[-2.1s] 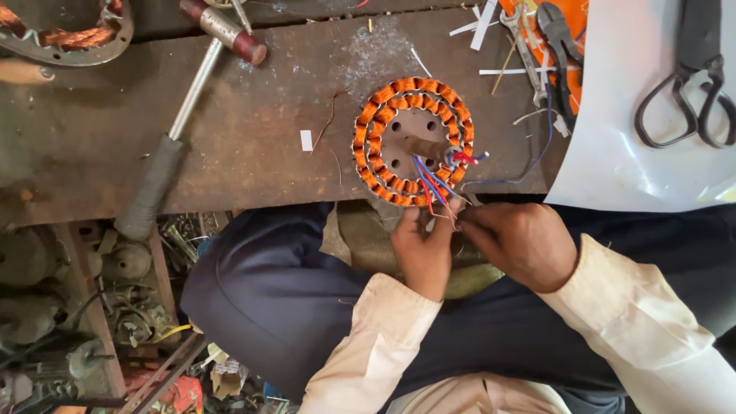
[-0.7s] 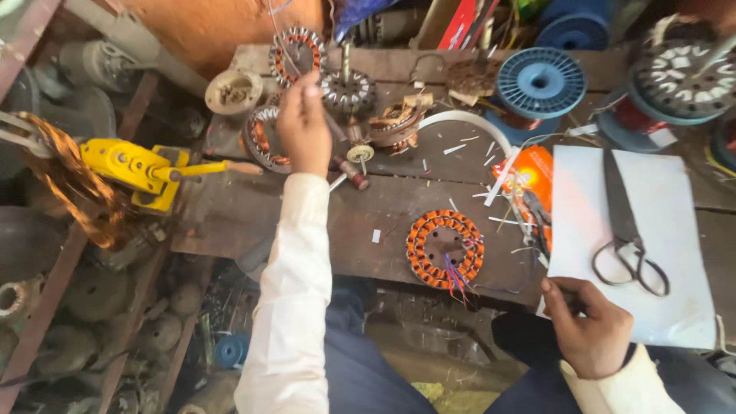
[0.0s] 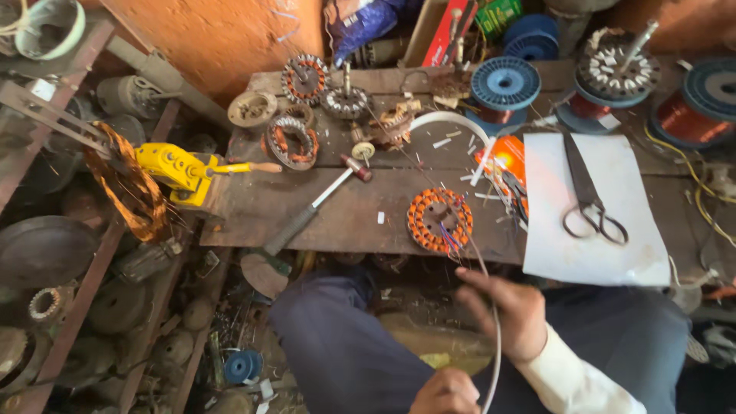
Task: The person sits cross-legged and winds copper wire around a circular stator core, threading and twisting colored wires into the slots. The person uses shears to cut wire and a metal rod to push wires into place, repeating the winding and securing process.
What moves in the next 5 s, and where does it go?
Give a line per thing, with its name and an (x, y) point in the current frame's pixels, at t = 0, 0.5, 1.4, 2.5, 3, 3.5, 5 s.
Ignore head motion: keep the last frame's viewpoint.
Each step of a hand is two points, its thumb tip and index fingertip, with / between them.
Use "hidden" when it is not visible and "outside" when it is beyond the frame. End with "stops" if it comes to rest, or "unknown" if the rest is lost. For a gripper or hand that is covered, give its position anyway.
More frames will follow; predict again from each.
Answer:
long thin brown insulating sleeve: (496, 322) outside (511, 289) (502, 299) (487, 294) (463, 278) (472, 243)
left hand: outside (266, 382)/(293, 336) (503, 302)/(511, 285) (489, 311)/(499, 299) (490, 301)/(491, 290) (459, 279)/(462, 274) (457, 228)/(464, 201)
right hand: (469, 295)/(472, 269) outside (500, 331)/(493, 314) (505, 306)/(524, 295) (495, 302)/(499, 276) (472, 297)/(478, 285) (476, 248)/(483, 243)

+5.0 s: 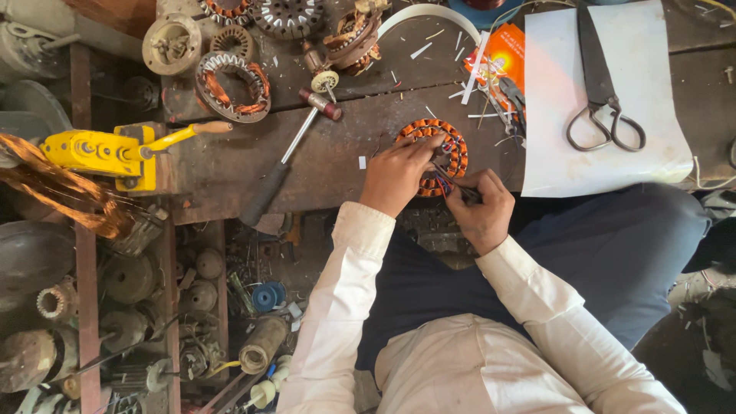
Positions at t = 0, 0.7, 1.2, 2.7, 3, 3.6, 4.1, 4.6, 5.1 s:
large black metal shears: (601, 100) (601, 100) (601, 100) (530, 199) (524, 197) (520, 204) (629, 179) (607, 123) (591, 177)
long thin brown insulating sleeve: (451, 184) (525, 266) (475, 264) (620, 129) (617, 130) (642, 162) (614, 113) (556, 138) (543, 135)
left hand: (433, 166)/(438, 134) (453, 296)/(457, 286) (393, 288)/(382, 287) (524, 153)/(519, 157) (517, 153)/(512, 150) (511, 156)/(506, 151) (468, 159)/(471, 148) (479, 269)/(476, 261) (426, 225)/(422, 217)
right hand: (455, 188)/(463, 183) (465, 299)/(473, 297) (604, 268)/(597, 243) (523, 241)/(517, 208) (525, 243)/(514, 213) (518, 244)/(507, 215) (590, 205)/(602, 180) (579, 147)/(621, 126) (581, 203)/(619, 166)

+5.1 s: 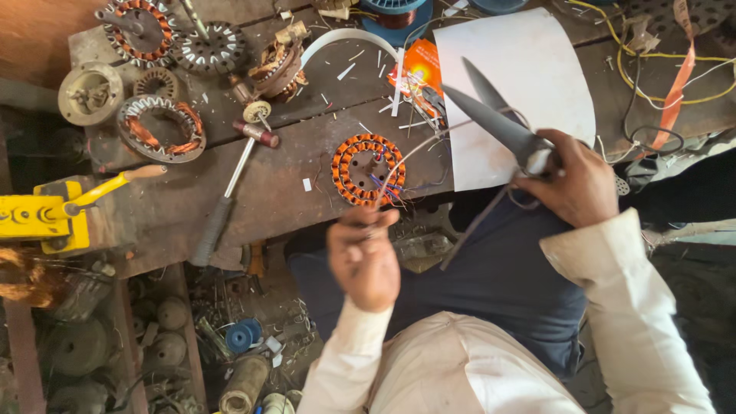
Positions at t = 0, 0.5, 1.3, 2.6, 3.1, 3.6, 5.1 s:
round stator with orange copper coils and colored leads: (368, 170) (368, 170) (368, 170) (368, 170) (368, 170) (368, 170) (345, 154)
large black metal shears: (527, 148) (539, 76) (531, 67) stops
long thin brown insulating sleeve: (466, 123) (502, 41) (524, 132) stops
left hand: (373, 239)/(368, 232) (407, 249)/(409, 243) (418, 300)/(407, 297) (393, 191)/(389, 165) (358, 167)/(353, 160) (384, 177)/(382, 159) (384, 173)/(381, 162)
right hand: (521, 176)/(545, 134) (539, 104)/(569, 76) (427, 315)/(420, 296) (415, 164)/(409, 151) (404, 175)/(402, 167) (403, 171)/(401, 163) (415, 164)/(415, 159)

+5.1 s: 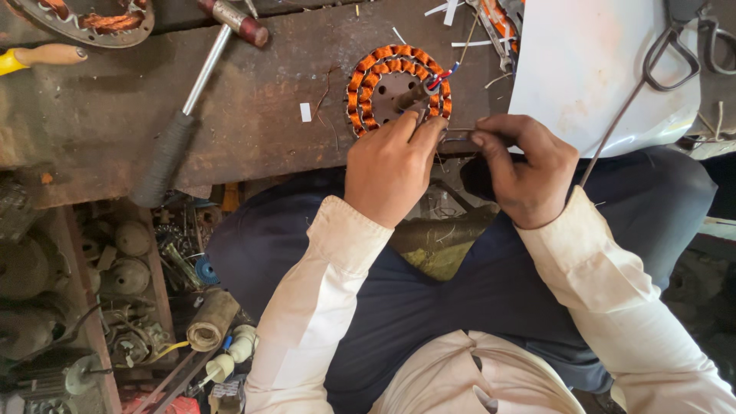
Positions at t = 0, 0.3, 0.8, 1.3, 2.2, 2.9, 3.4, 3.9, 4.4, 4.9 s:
round stator with orange copper coils and colored leads: (399, 97) (399, 94) (401, 97) (402, 93) (397, 96) (388, 107) (391, 109) (393, 103) (396, 105) (399, 107)
left hand: (438, 135)/(439, 119) (433, 139)/(438, 118) (407, 133)/(410, 115) (415, 137)/(422, 111) (437, 131)/(440, 121) (436, 145)/(435, 136) (431, 149)/(431, 139) (429, 158)/(437, 132) (431, 150)/(436, 127) (434, 152)/(439, 129)
right hand: (486, 132)/(488, 125) (481, 131)/(480, 123) (451, 142)/(461, 133) (433, 129)/(444, 120) (460, 124)/(471, 113) (477, 137)/(482, 126) (477, 155)/(477, 146) (472, 140)/(470, 132) (457, 124)/(464, 114) (453, 172)/(457, 161)

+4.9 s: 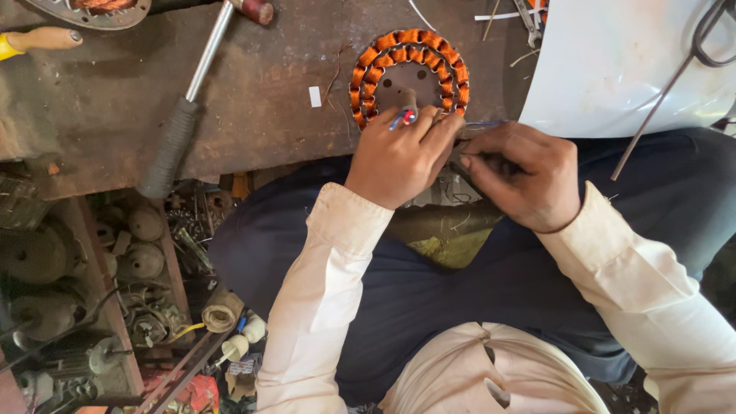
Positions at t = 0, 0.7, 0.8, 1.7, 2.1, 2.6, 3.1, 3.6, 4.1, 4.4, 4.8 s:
left hand: (449, 139)/(454, 113) (454, 140)/(456, 121) (453, 141)/(455, 121) (456, 147)/(462, 129) (456, 150)/(463, 130) (458, 144)/(461, 130) (459, 143)/(461, 132) (459, 150)/(458, 134) (458, 150)/(459, 135) (459, 153)/(462, 136) (462, 155)/(463, 138)
right hand: (469, 160)/(473, 148) (483, 114)/(485, 109) (475, 140)/(478, 126) (485, 130)/(488, 123) (483, 140)/(482, 129) (486, 120)/(493, 109) (477, 150)/(480, 136) (490, 136)/(492, 128) (483, 157)/(484, 149) (481, 156)/(485, 145) (493, 138)/(496, 130)

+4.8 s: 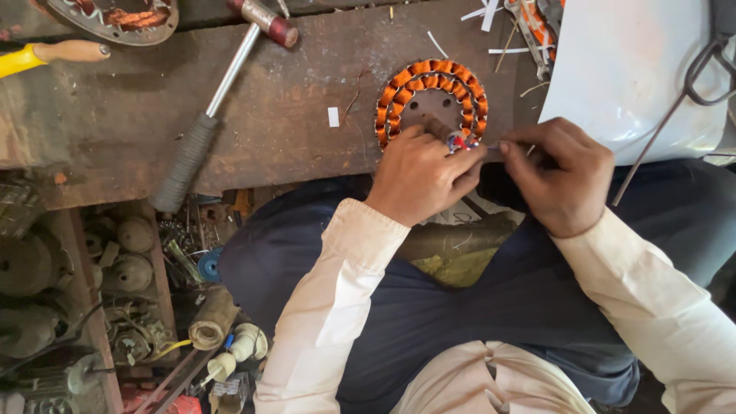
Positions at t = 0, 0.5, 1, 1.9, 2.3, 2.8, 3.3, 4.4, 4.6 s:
large black metal shears: (718, 44) (718, 44) (718, 44) (718, 44) (718, 44) (718, 44) (718, 44) outside outside
long thin brown insulating sleeve: (657, 132) (657, 132) (657, 132) (657, 132) (657, 132) (657, 132) (657, 132) (657, 132) (709, 180)
left hand: (477, 171)/(479, 155) (480, 167)/(483, 151) (478, 166)/(482, 153) (480, 162)/(480, 152) (479, 162)/(480, 153) (479, 163)/(486, 143) (478, 160)/(480, 148) (494, 151)/(487, 147) (492, 150)/(488, 147)
right hand: (507, 157)/(511, 149) (498, 157)/(502, 147) (504, 147)/(511, 138) (492, 172)/(494, 161) (504, 169)/(507, 162) (503, 152)/(508, 149) (503, 143)/(500, 154) (721, 64)/outside (725, 114)/(732, 117)

